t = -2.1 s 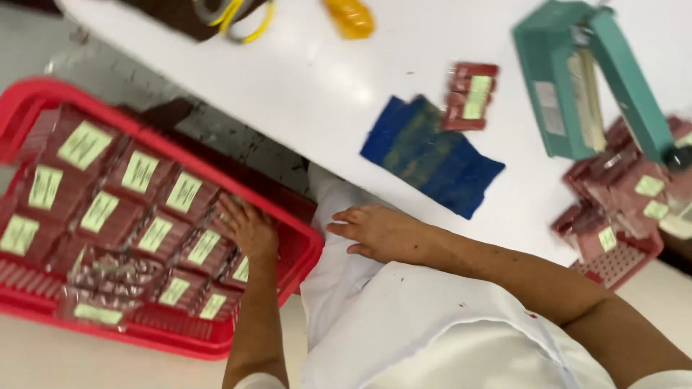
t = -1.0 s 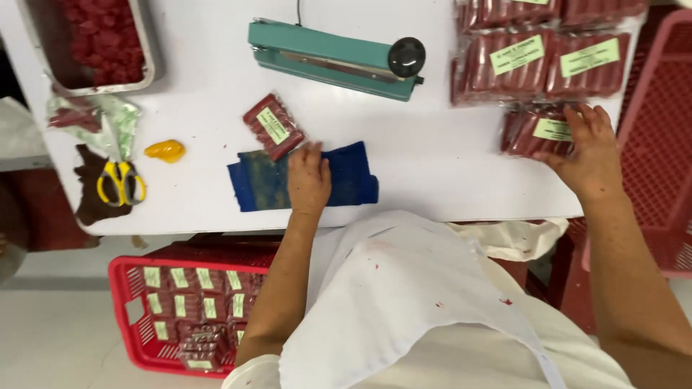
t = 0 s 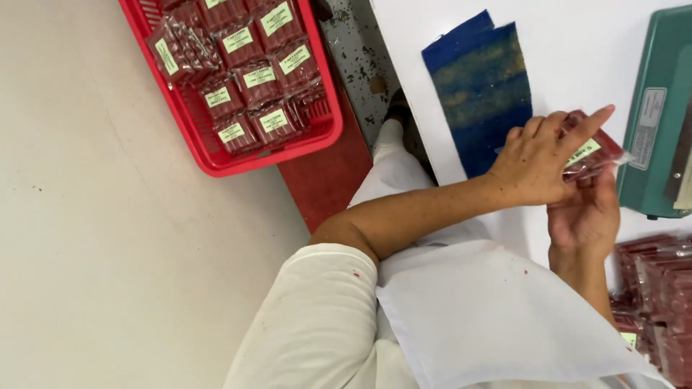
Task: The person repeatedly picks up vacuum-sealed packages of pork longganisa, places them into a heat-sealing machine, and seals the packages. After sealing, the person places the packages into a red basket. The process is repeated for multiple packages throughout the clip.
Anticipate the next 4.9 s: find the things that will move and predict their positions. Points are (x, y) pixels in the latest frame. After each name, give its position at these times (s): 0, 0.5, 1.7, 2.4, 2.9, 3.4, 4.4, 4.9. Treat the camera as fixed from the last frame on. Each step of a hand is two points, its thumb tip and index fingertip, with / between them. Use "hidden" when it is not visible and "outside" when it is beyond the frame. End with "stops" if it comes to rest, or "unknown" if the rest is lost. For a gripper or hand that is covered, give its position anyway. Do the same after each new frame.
teal heat sealer: (662, 113) (662, 113) (662, 113) (662, 113) (662, 113) (662, 113) (684, 112) (691, 105)
labelled longganisa pack: (589, 146) (573, 190) (541, 45) stops
labelled longganisa pack: (631, 337) (631, 337) (610, 332) (562, 253) (562, 231) (591, 218) (644, 138) (639, 137)
left hand: (595, 185)/(613, 112) (591, 181)/(593, 165) (565, 151)/(597, 132) (588, 240)/(593, 252) (561, 214)/(572, 206) (610, 206)/(602, 195) (650, 119)/(638, 115) (648, 115)/(632, 114)
right hand: (611, 166)/(592, 135) (600, 198)/(619, 180) (581, 341)/(599, 341) (623, 260)/(639, 268) (605, 268)/outside outside outside outside

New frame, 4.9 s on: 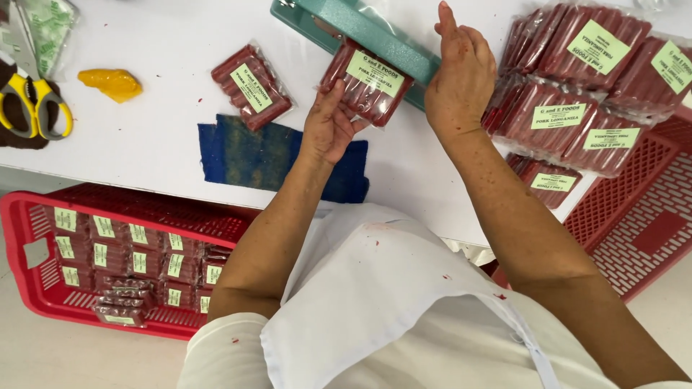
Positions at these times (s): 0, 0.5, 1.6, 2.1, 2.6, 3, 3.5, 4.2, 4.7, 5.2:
teal heat sealer: (362, 35) (362, 38) (380, 50) (380, 50) (380, 50) (380, 50) (373, 44) (363, 31) (362, 34) (373, 57)
labelled longganisa pack: (367, 82) (366, 81) (241, 93) (248, 92) stops
labelled longganisa pack: (548, 183) (548, 183) (548, 183) (555, 194) (416, 207) (394, 196) (368, 84) (366, 81) (366, 83) (365, 125)
left hand: (341, 83)/(346, 73) (347, 84)/(351, 66) (248, 78)/(201, 70) (285, 123)/(246, 107) (416, 176)/(446, 175) (399, 172)/(403, 165) (340, 84)/(347, 67) (341, 81)/(347, 65) (342, 86)/(350, 69) (350, 134)/(353, 100)
right hand: (458, 75)/(446, 9) (459, 73)/(444, 13) (525, 211)/(534, 202) (555, 197)/(589, 195) (461, 268)/(464, 214) (442, 188)/(450, 170) (490, 66)/(513, 8) (461, 76)/(449, 19) (462, 75)/(447, 25) (451, 101)/(468, 20)

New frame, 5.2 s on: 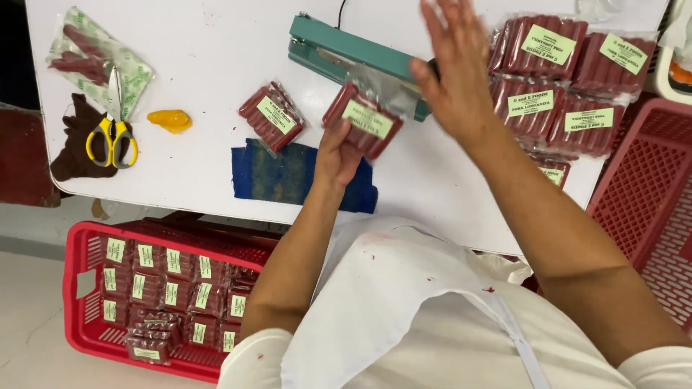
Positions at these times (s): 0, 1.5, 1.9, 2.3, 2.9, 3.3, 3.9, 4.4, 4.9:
labelled longganisa pack: (363, 121) (270, 116) stops
labelled longganisa pack: (551, 173) (503, 200) (403, 172) (372, 180) (364, 96) (361, 92) (360, 92) (359, 97) (346, 169)
left hand: (349, 121)/(352, 100) (405, 183)/(407, 175) (392, 157)/(411, 136) (364, 169)/(370, 157) (343, 99)/(349, 88) (339, 93)/(348, 85) (338, 93)/(348, 85) (350, 106)/(347, 88) (331, 156)/(332, 142)
right hand: (414, 63)/(419, 11) (522, 197)/(535, 192) (470, 189)/(461, 170) (439, 176)/(451, 143) (430, 53)/(432, 21) (443, 75)/(420, 40) (440, 78)/(413, 44) (419, 56)/(426, 21) (362, 187)/(362, 141)

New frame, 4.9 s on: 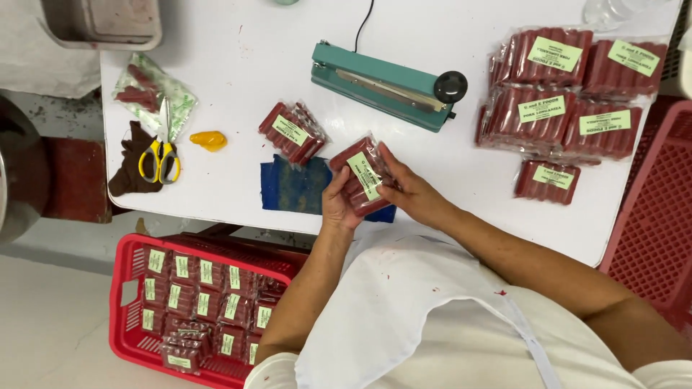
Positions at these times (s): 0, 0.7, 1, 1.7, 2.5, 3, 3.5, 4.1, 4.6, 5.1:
labelled longganisa pack: (363, 176) (287, 125) stops
labelled longganisa pack: (547, 182) (550, 180) (542, 192) (406, 182) (408, 118) (382, 107) (382, 109) (390, 112) (388, 124) (356, 174)
left hand: (349, 164)/(350, 151) (276, 121)/(238, 131) (361, 160)/(346, 143) (398, 172)/(399, 157) (387, 104)/(388, 107) (354, 107)/(361, 98) (351, 115)/(364, 105) (374, 115)/(379, 107) (377, 121)/(376, 114) (351, 164)/(347, 152)
right hand: (378, 191)/(377, 149) (556, 178)/(599, 174) (544, 192)/(560, 193) (465, 177)/(477, 148) (502, 109)/(520, 79) (448, 82)/(433, 41) (442, 85)/(429, 52) (455, 84)/(432, 59) (434, 76)/(458, 67) (379, 179)/(371, 141)

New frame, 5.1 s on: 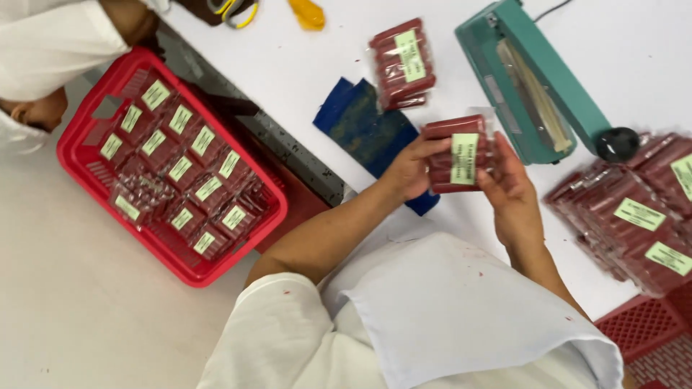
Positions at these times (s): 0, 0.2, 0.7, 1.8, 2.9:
labelled longganisa pack: (460, 155) (449, 162) (420, 117) (413, 73) (251, 155)
left hand: (456, 141)/(456, 125) (442, 149)/(445, 132) (433, 104)/(397, 75) (423, 71)/(418, 56) (252, 180)/(257, 173)
right hand: (477, 174)/(499, 133) (470, 193)/(486, 154) (458, 205)/(457, 176) (421, 54)/(417, 56) (230, 178)/(221, 137)

